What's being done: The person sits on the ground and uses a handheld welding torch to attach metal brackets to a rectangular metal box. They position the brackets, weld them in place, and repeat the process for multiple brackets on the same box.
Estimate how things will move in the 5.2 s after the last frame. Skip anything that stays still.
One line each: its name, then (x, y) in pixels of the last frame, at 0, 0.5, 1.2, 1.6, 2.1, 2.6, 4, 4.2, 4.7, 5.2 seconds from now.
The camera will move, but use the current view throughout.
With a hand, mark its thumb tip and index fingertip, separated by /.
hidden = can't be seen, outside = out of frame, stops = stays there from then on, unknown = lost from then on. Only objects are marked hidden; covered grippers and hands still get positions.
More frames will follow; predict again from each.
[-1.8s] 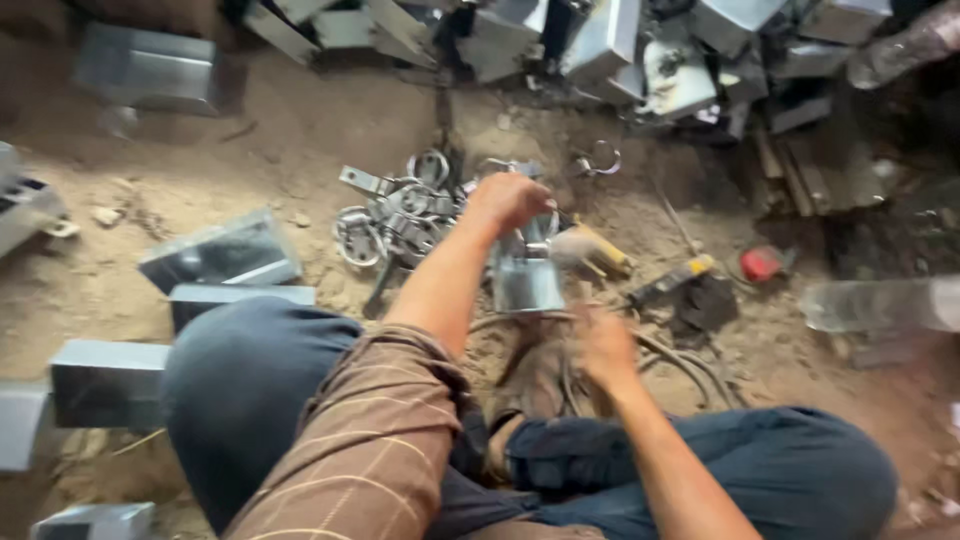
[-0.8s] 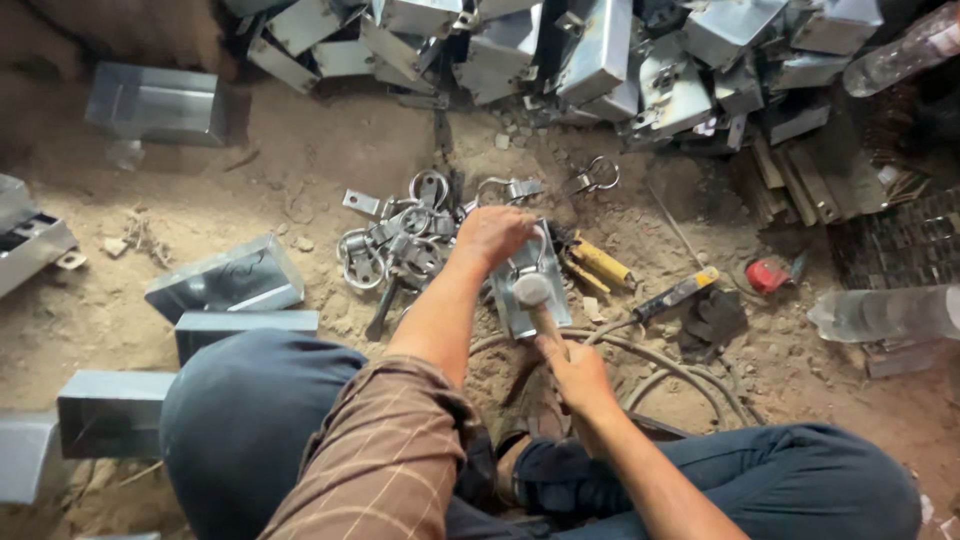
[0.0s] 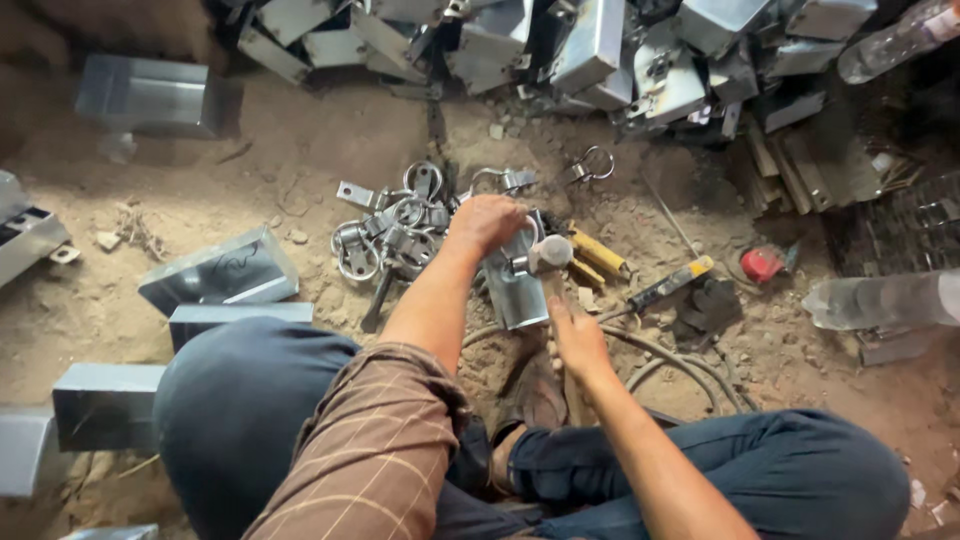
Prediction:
wooden-handled hammer: (557, 293) (560, 283) (555, 296) (604, 266) (644, 268) (640, 268) (625, 253) (634, 256) (612, 265) (576, 271)
rectangular metal box with bracket: (516, 282) (515, 277) (517, 285) (521, 270) (506, 240) (512, 256) (510, 232) (517, 232) (487, 210) (481, 225)
left hand: (532, 224)/(519, 221) (529, 222)/(518, 217) (530, 224)/(517, 221) (543, 246)/(526, 240) (525, 299)/(511, 293) (523, 288)/(511, 276) (547, 300)/(516, 285) (550, 295)/(523, 279) (482, 159)/(461, 193) (449, 167)/(435, 202)
right hand: (558, 301)/(554, 333) (562, 289)/(556, 323) (553, 299)/(554, 322) (607, 264)/(588, 299) (650, 261)/(624, 298) (642, 264)/(619, 300) (626, 250)/(600, 276) (631, 251)/(604, 280) (612, 263)/(595, 296) (580, 272)/(563, 306)

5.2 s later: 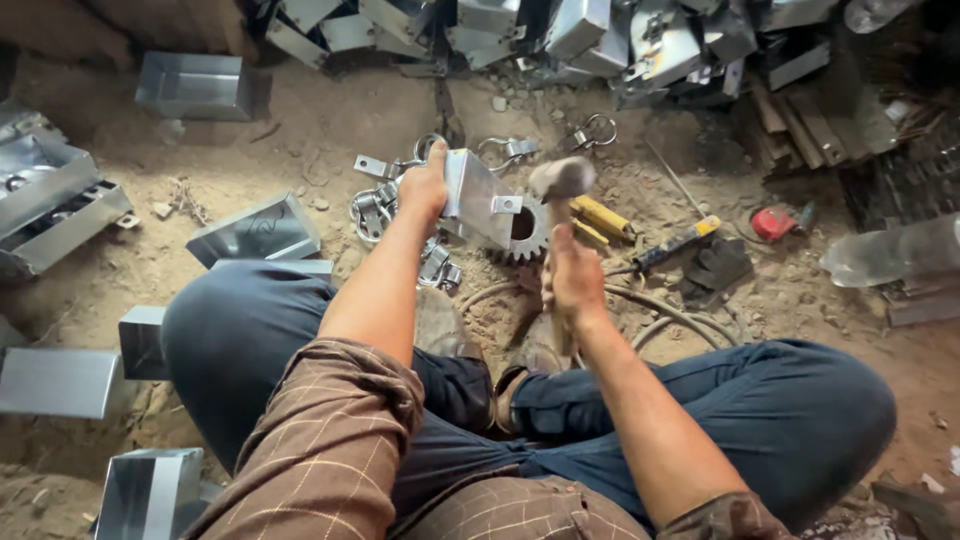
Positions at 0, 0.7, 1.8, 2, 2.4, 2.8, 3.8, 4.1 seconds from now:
wooden-handled hammer: (559, 231) (546, 244) (554, 332) stops
yellow and black welding electrode holder: (678, 243) (678, 243) (688, 238) (687, 242) (716, 232) (701, 205) (625, 289) (626, 288)
left hand: (441, 144)/(435, 181) (446, 143)/(438, 181) (461, 145)/(455, 186) (457, 146)/(453, 192) (455, 140)/(447, 180) (456, 142)/(454, 176) (443, 144)/(447, 180) (444, 146)/(448, 182)
right hand: (562, 230)/(550, 266) (548, 238)/(541, 278) (666, 216)/(679, 240) (688, 220)/(697, 243) (708, 214)/(705, 225) (700, 188)/(702, 199) (583, 314)/(613, 293) (584, 312)/(611, 287)

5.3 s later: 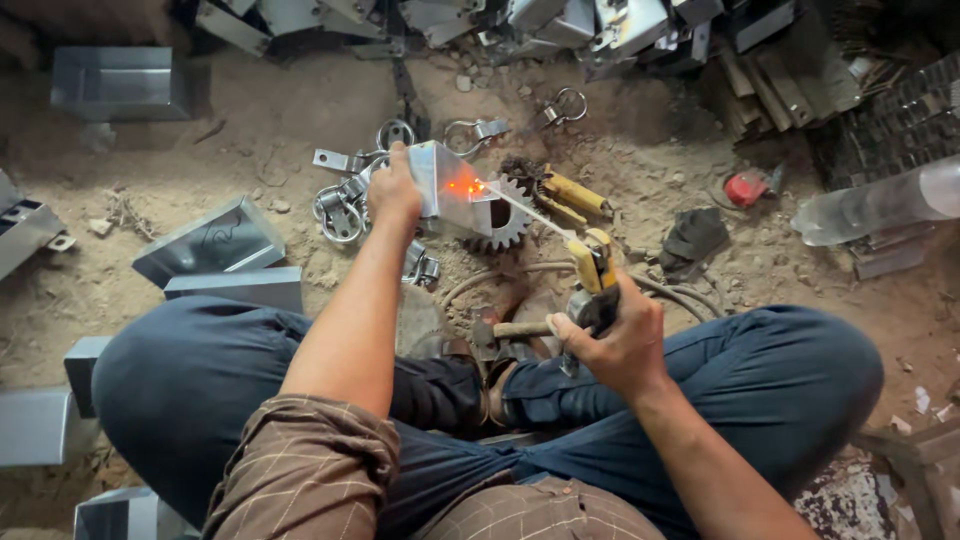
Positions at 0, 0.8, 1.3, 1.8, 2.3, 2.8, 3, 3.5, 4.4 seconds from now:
yellow and black welding electrode holder: (594, 289) (588, 286) (583, 285) (601, 273) (669, 237) (648, 242) (633, 253) (597, 288) (595, 293)
right hand: (555, 318)/(582, 291) (550, 315)/(577, 293) (547, 314)/(574, 295) (562, 301)/(592, 286) (618, 254)/(644, 250) (599, 262)/(627, 255) (586, 277)/(616, 266) (557, 314)/(587, 296) (553, 317)/(580, 290)

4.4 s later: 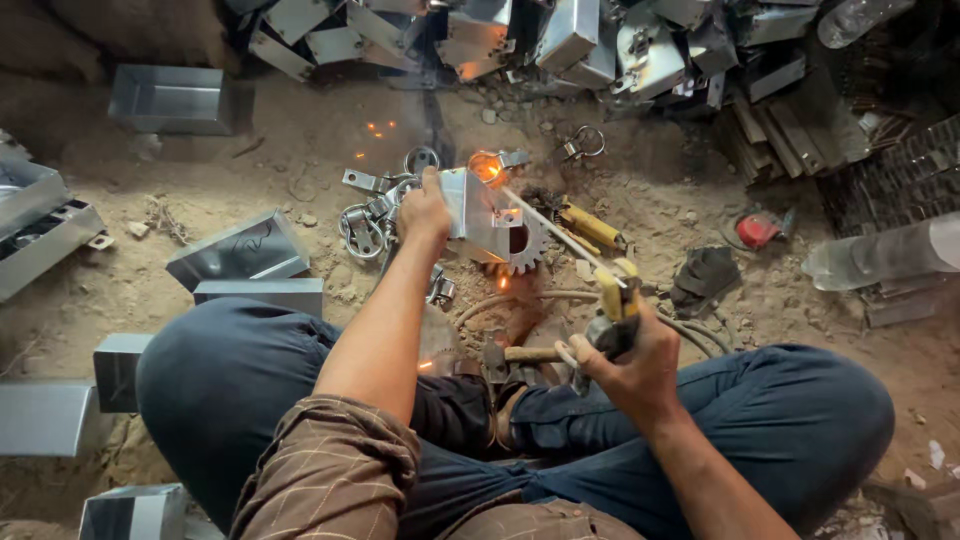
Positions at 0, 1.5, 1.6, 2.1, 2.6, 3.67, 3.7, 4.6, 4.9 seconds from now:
yellow and black welding electrode holder: (615, 316) (608, 319) (605, 315) (603, 315) (601, 315) (641, 313) stops
right hand: (572, 337)/(600, 313) (569, 342)/(598, 324) (567, 342)/(595, 325) (565, 340)/(593, 325) (569, 346)/(593, 324) (600, 332)/(631, 314) (599, 332)/(630, 313) (592, 330)/(620, 316) (591, 331)/(619, 317)

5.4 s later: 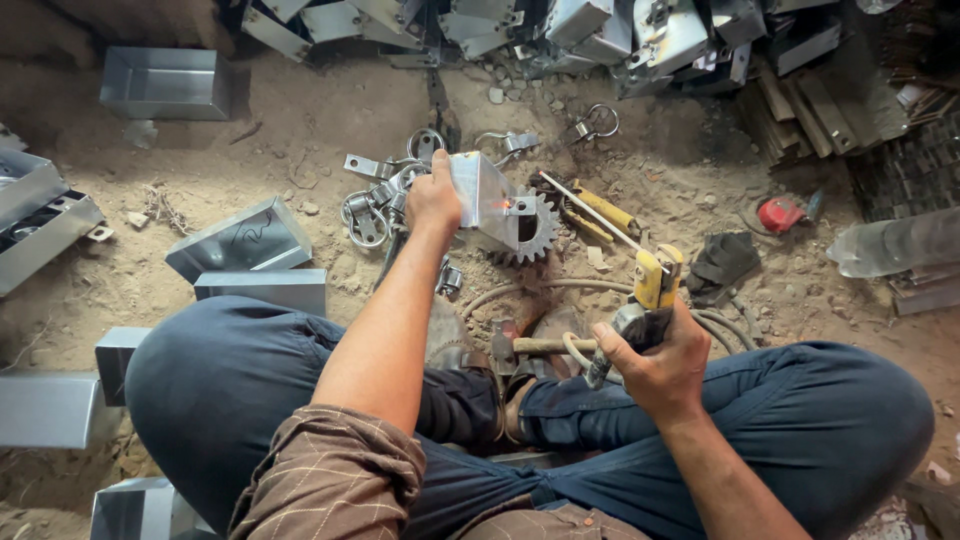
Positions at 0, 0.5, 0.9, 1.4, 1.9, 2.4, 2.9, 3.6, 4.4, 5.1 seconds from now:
rectangular metal box with bracket: (483, 199) (482, 210) (464, 225) stops
yellow and black welding electrode holder: (646, 306) (662, 311) (645, 302) (612, 294) (608, 289) (603, 285) (605, 284) (640, 279) (613, 281) (646, 278)
left hand: (440, 150)/(446, 188) (419, 161)/(441, 182) (421, 203)/(436, 212) (432, 221)/(442, 228) stops
right hand: (600, 326)/(630, 311) (615, 325)/(646, 312) (604, 316)/(624, 303) (588, 301)/(594, 298) (587, 301)/(595, 292) (576, 300)/(581, 299) (580, 302)/(584, 299) (619, 286)/(619, 280) (594, 291)/(595, 289) (617, 286)/(621, 280)

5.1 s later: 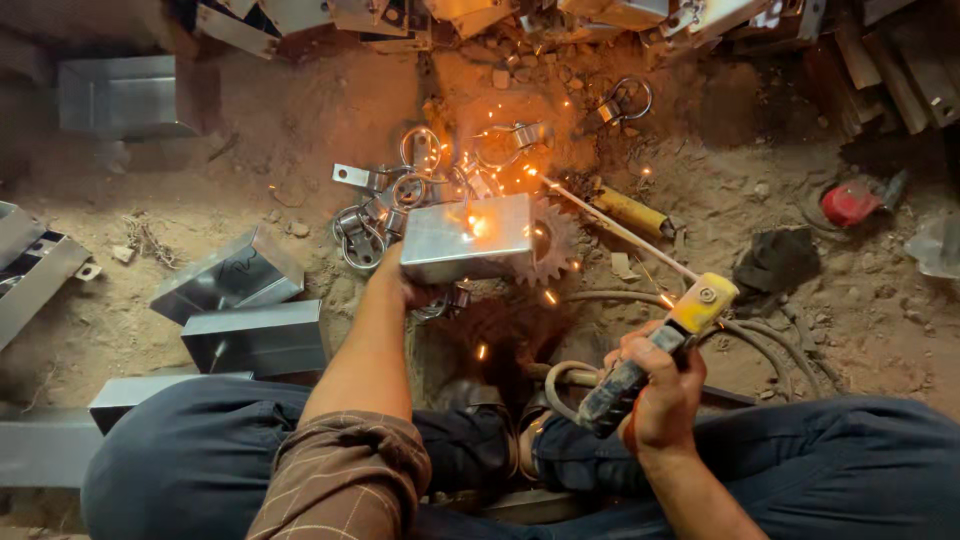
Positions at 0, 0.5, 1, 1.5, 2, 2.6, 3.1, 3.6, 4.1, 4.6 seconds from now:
rectangular metal box with bracket: (466, 239) (469, 238) (471, 236) (469, 234) (467, 238) (483, 226) (489, 211) (488, 213) (491, 213) hidden
yellow and black welding electrode holder: (669, 337) (656, 340) (626, 343) (624, 342) (662, 342) (654, 340) (618, 355) (604, 350) (602, 344) (606, 342)
left hand: (427, 236)/(439, 237) (431, 234)/(444, 237) (431, 234)/(444, 238) (427, 235)/(439, 239) (428, 239)/(440, 240) (432, 217)/(442, 220) (418, 207)/(439, 205) stops
right hand: (633, 348)/(639, 335) (626, 352)/(633, 337) (597, 362)/(602, 354) (594, 363)/(602, 350) (631, 352)/(640, 334) (610, 354)/(634, 346) (572, 376)/(605, 354) (561, 372)/(590, 353) (564, 366)/(591, 352) (567, 364)/(606, 325)

